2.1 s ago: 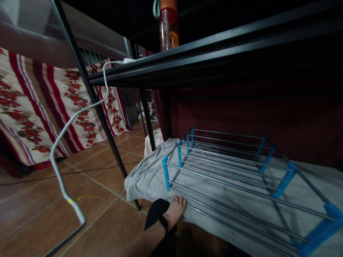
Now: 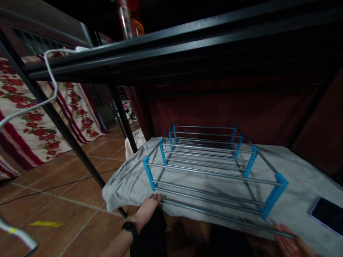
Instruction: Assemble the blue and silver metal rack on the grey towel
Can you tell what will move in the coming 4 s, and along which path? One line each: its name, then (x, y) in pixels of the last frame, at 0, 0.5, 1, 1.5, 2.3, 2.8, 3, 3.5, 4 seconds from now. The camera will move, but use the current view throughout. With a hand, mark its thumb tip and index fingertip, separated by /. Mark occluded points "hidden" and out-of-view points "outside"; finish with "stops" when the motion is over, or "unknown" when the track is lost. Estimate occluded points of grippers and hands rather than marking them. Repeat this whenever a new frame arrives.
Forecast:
silver metal rod: (217, 215) (209, 212) (207, 207) (196, 197) (197, 191) (198, 191) (199, 190) (199, 191) (204, 187)
left hand: (154, 204)/(162, 199) (158, 191)/(156, 190) (151, 192)/(150, 188) (147, 192)/(146, 188) (150, 191)/(151, 187) (151, 192)/(152, 187) (152, 192)/(153, 187) (151, 191)/(152, 186) (152, 182)/(153, 180)

